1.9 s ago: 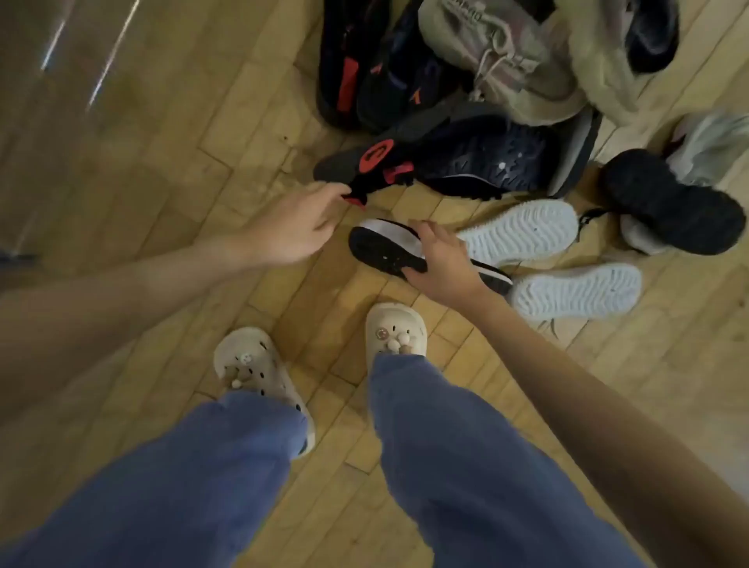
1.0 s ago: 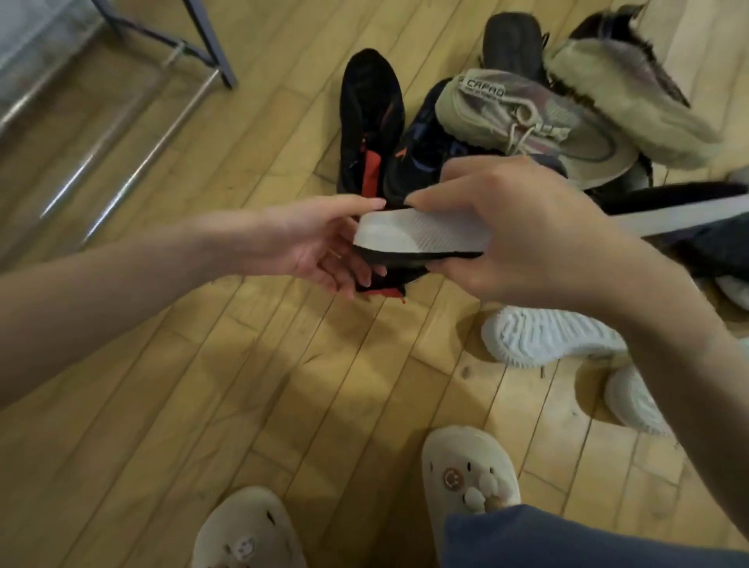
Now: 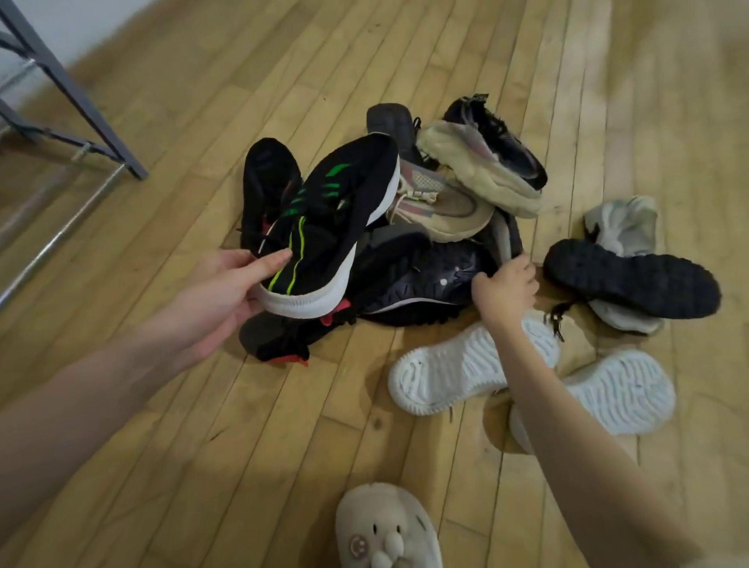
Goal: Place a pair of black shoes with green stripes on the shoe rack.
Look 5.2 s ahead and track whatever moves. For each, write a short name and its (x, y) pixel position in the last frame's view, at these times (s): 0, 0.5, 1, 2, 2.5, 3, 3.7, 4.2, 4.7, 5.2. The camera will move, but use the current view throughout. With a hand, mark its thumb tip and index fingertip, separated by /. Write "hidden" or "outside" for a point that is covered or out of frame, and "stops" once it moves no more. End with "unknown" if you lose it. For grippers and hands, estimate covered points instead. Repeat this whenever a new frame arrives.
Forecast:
black shoe with green stripes: (330, 223) (332, 218) (225, 200) (157, 287) (111, 297) (30, 358) (24, 372) outside (14, 375) (16, 333)
black shoe with green stripes: (431, 285) (431, 285) (431, 285) (431, 285) (431, 285) (431, 285) (404, 299) (355, 277) (367, 348) (366, 289)
black shoe with red stripes: (339, 299) (339, 299) (339, 299) (339, 299) (332, 344) (243, 361) (202, 385) stops
white perforated knit shoe: (504, 240) (564, 247) (494, 154) (457, 228) (442, 235) stops
left hand: (288, 256)/(292, 265) (292, 244)/(290, 253) (235, 239)/(244, 243) (170, 311)/(184, 300) (132, 322)/(151, 308) (83, 387)/(102, 364) (104, 395)/(122, 371) (103, 384)/(115, 358) (125, 382)/(139, 367) (116, 360)/(138, 336)
right hand: (488, 277)/(524, 258) (586, 294)/(586, 302) (513, 233)/(504, 248) (415, 302)/(454, 301) (385, 308)/(429, 308) (228, 270)/(271, 259) (356, 316)/(362, 242) (338, 295)/(430, 241) (389, 366)/(431, 332) (453, 346)/(459, 312)

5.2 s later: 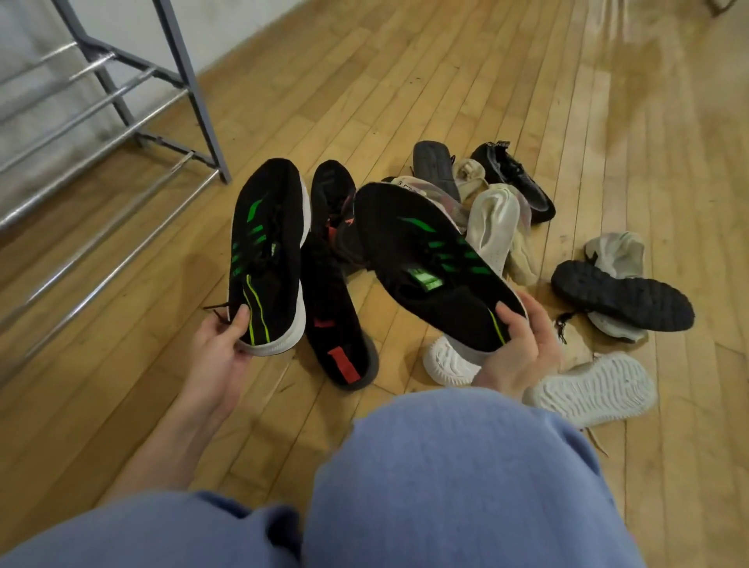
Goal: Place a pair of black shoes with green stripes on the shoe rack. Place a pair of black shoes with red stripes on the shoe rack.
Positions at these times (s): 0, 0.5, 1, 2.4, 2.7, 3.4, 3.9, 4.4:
black shoe with green stripes: (269, 255) (95, 310) outside outside stops
black shoe with green stripes: (438, 267) (240, 243) (109, 285) (11, 289) stops
black shoe with red stripes: (337, 322) (337, 322) (337, 322) (337, 322) (337, 322) (326, 293) (237, 282) (215, 272)
left hand: (246, 307)/(254, 295) (82, 373)/(96, 358) outside (240, 317)/(240, 311) (281, 321)/(282, 317) (300, 333)/(310, 329) (246, 329)/(238, 313) (225, 316)/(219, 303)
right hand: (499, 306)/(502, 286) (285, 270)/(272, 260) (135, 297)/(128, 284) (342, 282)/(335, 267) (333, 307)/(355, 296) (362, 313)/(350, 306) (288, 272)/(283, 284) (302, 248)/(343, 209)

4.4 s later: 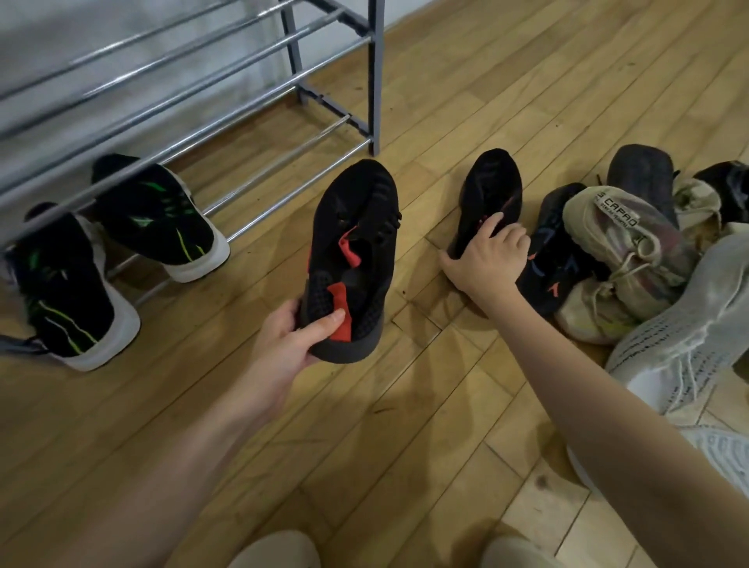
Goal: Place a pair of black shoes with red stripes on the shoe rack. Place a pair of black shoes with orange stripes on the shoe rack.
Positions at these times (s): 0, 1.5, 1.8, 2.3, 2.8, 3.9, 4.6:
black shoe with red stripes: (351, 260) (267, 143) (267, 152) stops
black shoe with red stripes: (487, 208) (324, 113) (324, 125) (347, 132) stops
black shoe with orange stripes: (556, 252) (556, 252) (556, 252) (556, 252) (556, 252) (554, 288) (523, 260)
left hand: (346, 315)/(340, 294) (277, 167)/(266, 168) (267, 172)/(264, 179) (353, 236)/(342, 224) (476, 278)/(470, 266) (480, 265)/(457, 264) (478, 283)/(462, 213)
right hand: (440, 249)/(504, 213) (317, 173)/(338, 132) (338, 196)/(356, 147) (478, 245)/(501, 201) (528, 293)/(570, 282) (578, 316)/(572, 309) (606, 300)/(600, 259)

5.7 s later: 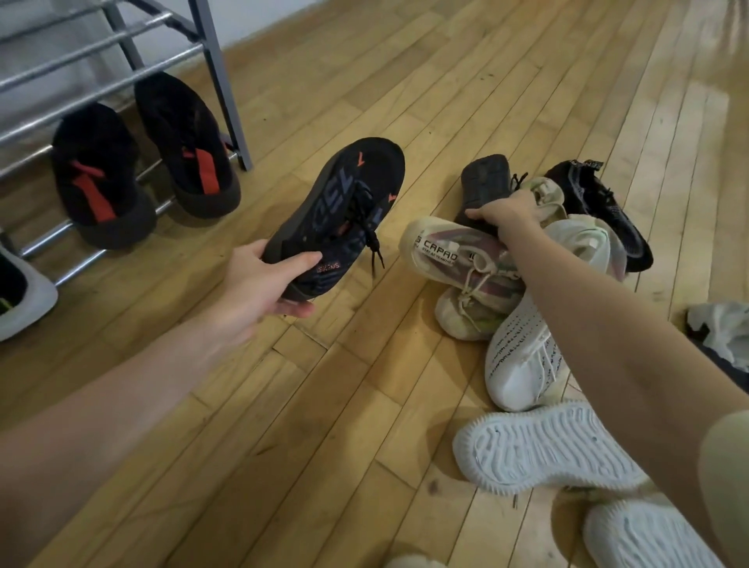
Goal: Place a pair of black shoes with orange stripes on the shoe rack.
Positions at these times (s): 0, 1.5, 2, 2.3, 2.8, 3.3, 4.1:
black shoe with orange stripes: (337, 218) (190, 339) (193, 345) (171, 317) outside outside outside
black shoe with orange stripes: (486, 191) (327, 347) (319, 341) (326, 324) (221, 39) outside outside
left hand: (325, 257)/(307, 254) (171, 372)/(176, 394) (180, 396)/(176, 398) (149, 386)/(155, 385) outside outside outside
right hand: (467, 208)/(499, 209) (337, 352)/(349, 310) (297, 411)/(362, 345) (321, 372)/(383, 307) (279, 212)/(374, 105) (126, 121)/(195, 14) (96, 72)/(155, 26)

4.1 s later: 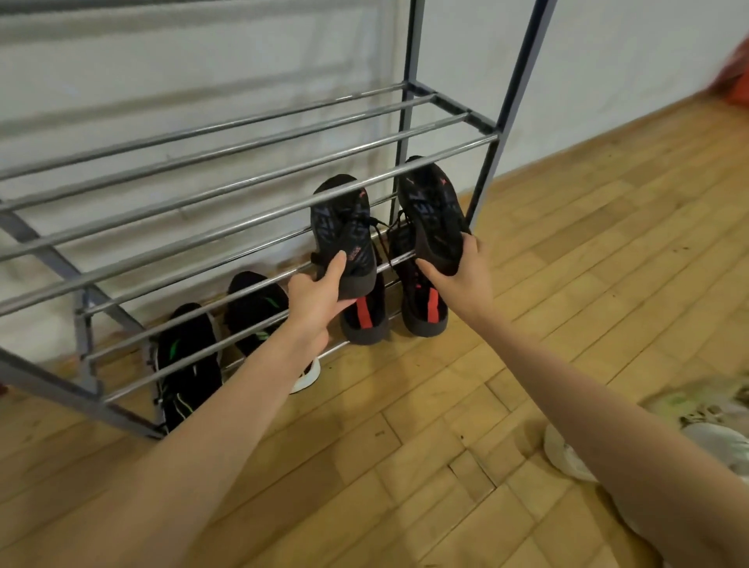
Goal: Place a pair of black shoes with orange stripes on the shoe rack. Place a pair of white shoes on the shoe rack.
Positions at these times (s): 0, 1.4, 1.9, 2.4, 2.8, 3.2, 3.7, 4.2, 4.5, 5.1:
black shoe with orange stripes: (433, 214) (701, 379) stops
white perforated knit shoe: (716, 447) (694, 508) (678, 504) outside outside (624, 515) (630, 541) (586, 459) (578, 454) (592, 478)
left hand: (345, 256)/(337, 264) (584, 480)/(589, 476) (591, 499)/(598, 502) (635, 494)/(601, 503) outside/(619, 546) (588, 538)/(582, 508) (601, 566)/(572, 529) (560, 500)/(563, 481) (556, 501)/(555, 477) (557, 515)/(564, 502)
right hand: (418, 258)/(453, 230) (664, 555)/outside (692, 554)/outside outside outside outside outside outside outside outside

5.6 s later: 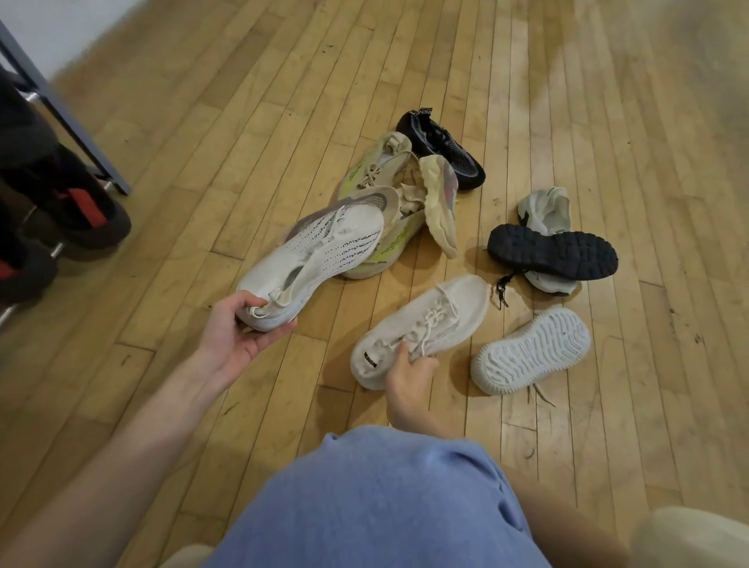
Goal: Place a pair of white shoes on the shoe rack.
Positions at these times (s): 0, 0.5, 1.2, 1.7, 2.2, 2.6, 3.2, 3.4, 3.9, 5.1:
white perforated knit shoe: (311, 263) (376, 278) (356, 271) (341, 265) (352, 264) (396, 227) (406, 236) (406, 234) (411, 228) (108, 346)
white perforated knit shoe: (545, 214) (545, 214) (545, 214) (545, 214) (545, 214) (545, 214) (545, 214) (545, 214) (545, 225) (227, 329)
white sneaker with black label: (420, 331) (393, 370) stops
white sneaker with black label: (531, 350) (540, 345) (494, 288) (445, 293) (463, 315) (454, 329) stops
black shoe with lugged sole: (552, 252) (552, 252) (552, 252) (552, 252) (552, 252) (552, 252) (570, 258) (560, 299) (556, 321) hidden
left hand: (266, 304)/(276, 295) (324, 317)/(332, 308) (314, 315)/(318, 301) (301, 316)/(304, 297) (309, 312)/(315, 293) (346, 271)/(353, 254) (362, 269)/(361, 250) (364, 266)/(362, 246) (373, 258)/(372, 242) (106, 409)/(119, 398)
right hand: (409, 344)/(417, 355) (479, 341)/(530, 352) (488, 325)/(485, 302) (459, 332)/(446, 302) (459, 357)/(470, 353) (514, 263)/(548, 254) (510, 268)/(526, 227) (531, 298)/(548, 268) (521, 234)/(573, 207) (265, 323)/(214, 328)

